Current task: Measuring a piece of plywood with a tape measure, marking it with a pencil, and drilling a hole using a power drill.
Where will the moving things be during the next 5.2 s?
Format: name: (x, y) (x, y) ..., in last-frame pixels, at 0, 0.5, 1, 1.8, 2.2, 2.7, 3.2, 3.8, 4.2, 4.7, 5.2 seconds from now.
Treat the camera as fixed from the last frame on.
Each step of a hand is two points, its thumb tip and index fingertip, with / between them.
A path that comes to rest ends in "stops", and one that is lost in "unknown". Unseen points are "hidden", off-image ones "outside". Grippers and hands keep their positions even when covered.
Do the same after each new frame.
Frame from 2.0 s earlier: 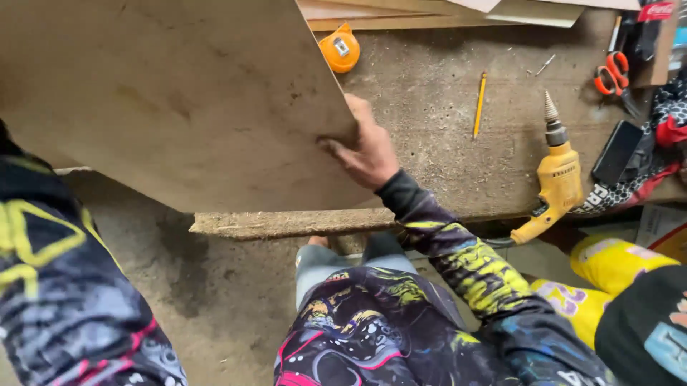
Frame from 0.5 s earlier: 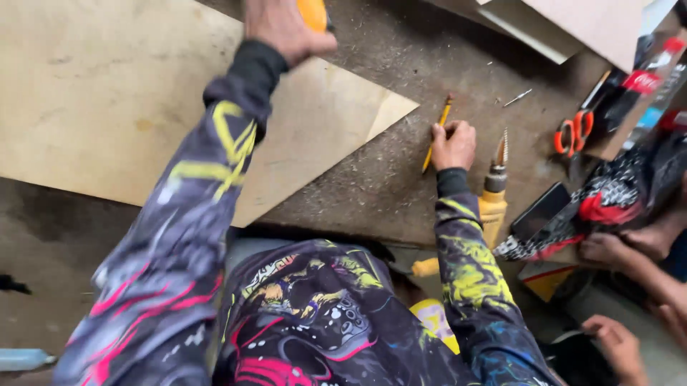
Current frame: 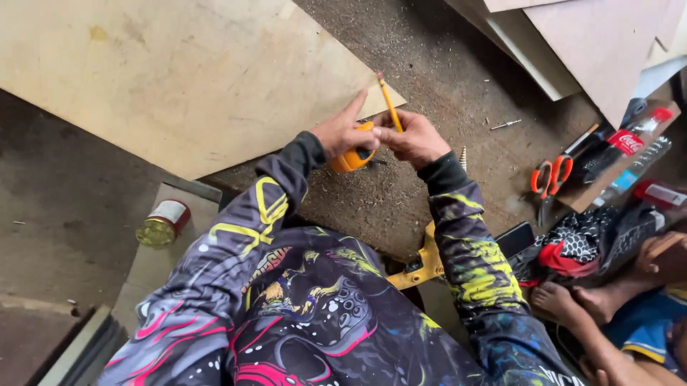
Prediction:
orange tape measure: (352, 153) (290, 168) (288, 169) (300, 176) (294, 171) (293, 170) (292, 172) (294, 173) (295, 173) (294, 174) (170, 217)
yellow pencil: (391, 105) (428, 82) (451, 65) (418, 101) (416, 95) (382, 110) (388, 107) (387, 110) (385, 108) (385, 109) (407, 91)
left hand: (382, 147)/(366, 88) (317, 128)/(306, 138) (313, 130)/(294, 140) (320, 131)/(305, 142) (318, 131)/(300, 139) (320, 131)/(297, 142) (320, 131)/(297, 145) (320, 133)/(297, 143) (319, 133)/(297, 144) (316, 133)/(300, 142) (109, 177)/(111, 177)
right hand: (372, 134)/(375, 127) (399, 109)/(407, 107) (417, 75)/(417, 95) (394, 113)/(397, 105) (393, 112)/(400, 101) (352, 120)/(356, 118) (349, 118)/(358, 119) (349, 120)/(358, 119) (349, 119)/(357, 117) (347, 118)/(353, 119) (398, 105)/(394, 89)

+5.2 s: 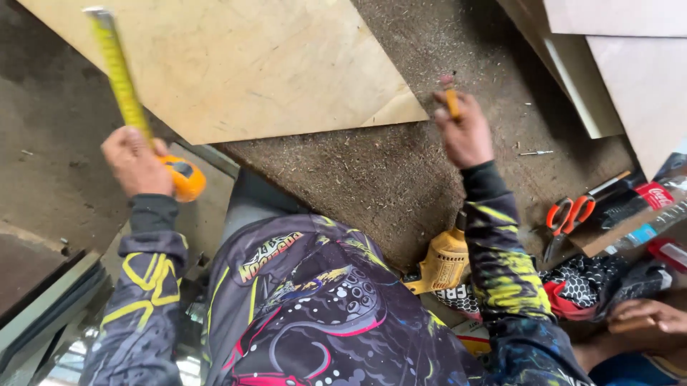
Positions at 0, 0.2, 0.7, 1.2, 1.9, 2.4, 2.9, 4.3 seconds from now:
orange tape measure: (182, 179) (194, 176) (193, 187) (175, 187) (251, 163) (244, 168) (217, 184) (221, 197)
yellow pencil: (452, 100) (433, 104) outside outside (548, 246) (573, 251) (568, 224) (297, 110)
orange-handled scissors: (566, 221) (566, 221) (566, 221) (566, 221) (566, 221) (566, 232) (549, 200) (544, 196)
pink folded banknote: hidden hidden outside outside (553, 215) (553, 196) stops
left hand: (128, 125)/(130, 126) (150, 120)/(186, 149) (154, 133)/(180, 143) (136, 144)/(159, 151) (238, 98)/(240, 130) (233, 99)/(237, 139) (209, 124)/(219, 152) (245, 143)/(231, 173)
right hand: (438, 112)/(436, 94) (428, 115)/(427, 99) outside outside (531, 225)/(522, 229) (551, 252)/(563, 257) (529, 214)/(563, 223) (294, 127)/(312, 119)

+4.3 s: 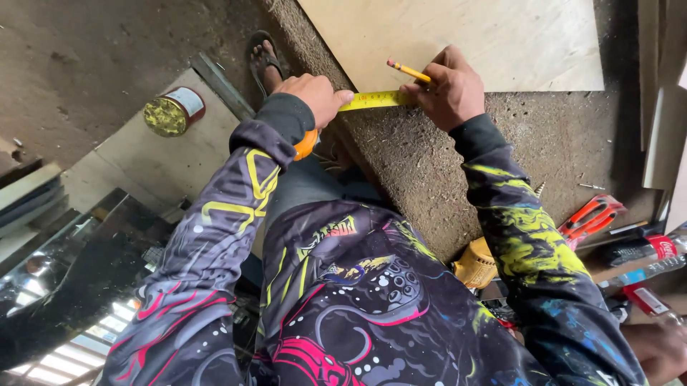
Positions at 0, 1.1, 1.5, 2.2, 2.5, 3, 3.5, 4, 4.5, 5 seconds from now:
orange tape measure: (305, 143) (313, 140) (308, 144) (303, 145) (302, 144) (300, 144) (274, 137) outside outside outside
yellow pencil: (411, 72) (415, 74) (492, 97) (483, 92) (484, 90) (486, 92) (547, 94) (430, 148) (422, 142) (417, 143)
left hand: (353, 91)/(321, 119) (357, 87)/(319, 105) (354, 86)/(310, 104) (353, 87)/(307, 110) (353, 87)/(308, 107) (353, 87)/(306, 109) (346, 105)/(316, 113) (417, 29)/outside (427, 20)/outside (428, 25)/outside
right hand: (401, 90)/(422, 87) (402, 91)/(416, 84) (447, 99)/(454, 92) (436, 91)/(445, 93) (437, 89)/(447, 92) (437, 90)/(448, 92) (523, 73)/(509, 85) (432, 115)/(420, 118) (426, 100)/(427, 102) (423, 101)/(417, 109)

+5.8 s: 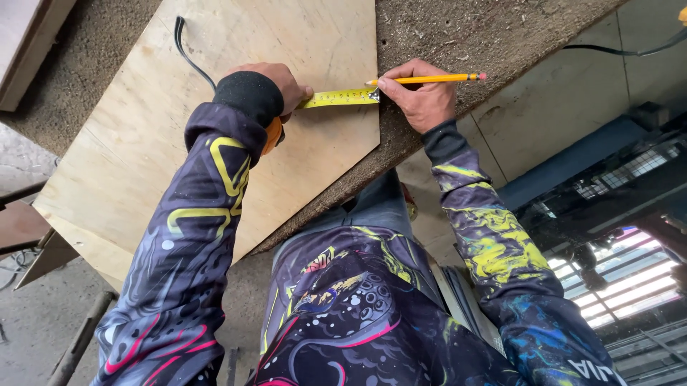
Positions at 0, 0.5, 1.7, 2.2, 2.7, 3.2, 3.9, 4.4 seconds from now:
orange tape measure: (272, 134) (252, 137) outside outside outside (127, 61) stops
yellow pencil: (426, 79) (467, 51) outside outside outside outside outside outside
yellow power drill: (683, 15) (683, 15) (683, 15) (683, 15) (683, 15) (683, 15) outside outside
left hand: (311, 88)/(285, 116) (302, 83)/(304, 91) outside outside outside outside outside outside
right hand: (379, 78)/(386, 79) (417, 36)/(424, 41) outside outside outside outside outside outside

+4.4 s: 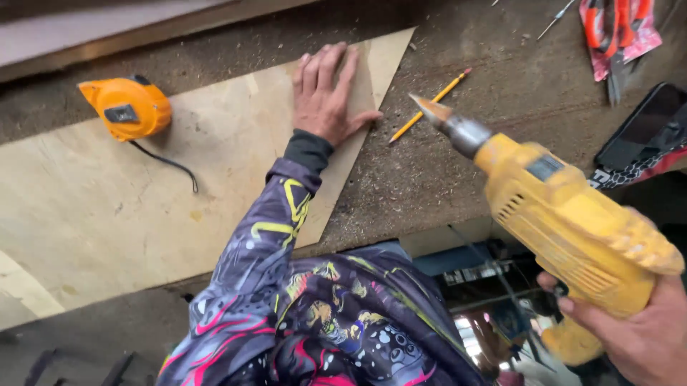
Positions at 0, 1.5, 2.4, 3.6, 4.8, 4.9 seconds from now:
yellow power drill: (564, 220) (527, 254) (535, 280) (536, 267) (502, 295) (479, 300)
left hand: (387, 117)/(352, 51) (354, 103)/(350, 53) (350, 88)/(350, 48) (353, 77)/(351, 45) (309, 75)/(309, 58) (319, 169)/(306, 137)
right hand: (560, 295)/(579, 233) (513, 280)/(510, 180) (520, 307)/(514, 197) (490, 250)/(472, 172) outside/(549, 352) outside/(511, 359)

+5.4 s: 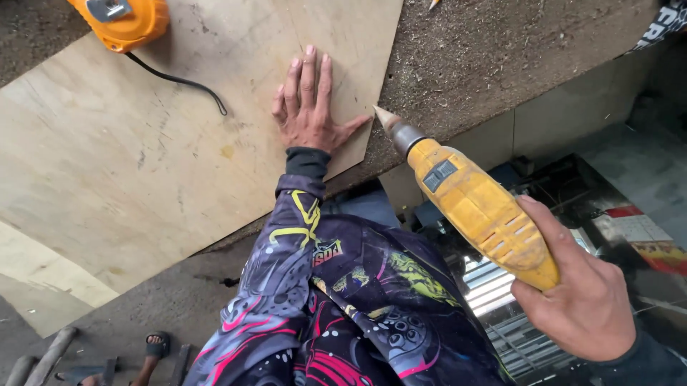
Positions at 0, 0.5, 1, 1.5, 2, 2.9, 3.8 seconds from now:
yellow power drill: (474, 207) (469, 198) (472, 196) (448, 198) (443, 198) (445, 178) (503, 196)
left hand: (374, 112)/(325, 59) (371, 104)/(324, 58) (369, 106)/(324, 58) (346, 117)/(325, 60) (337, 109)/(324, 59) (444, 205)/(453, 136) (399, 184)/(370, 119)
right hand: (515, 284)/(533, 205) (513, 273)/(526, 195) (515, 272)/(530, 190) (522, 274)/(489, 181) (548, 277)/(472, 183) (536, 237)/(459, 170) (616, 279)/(546, 180)

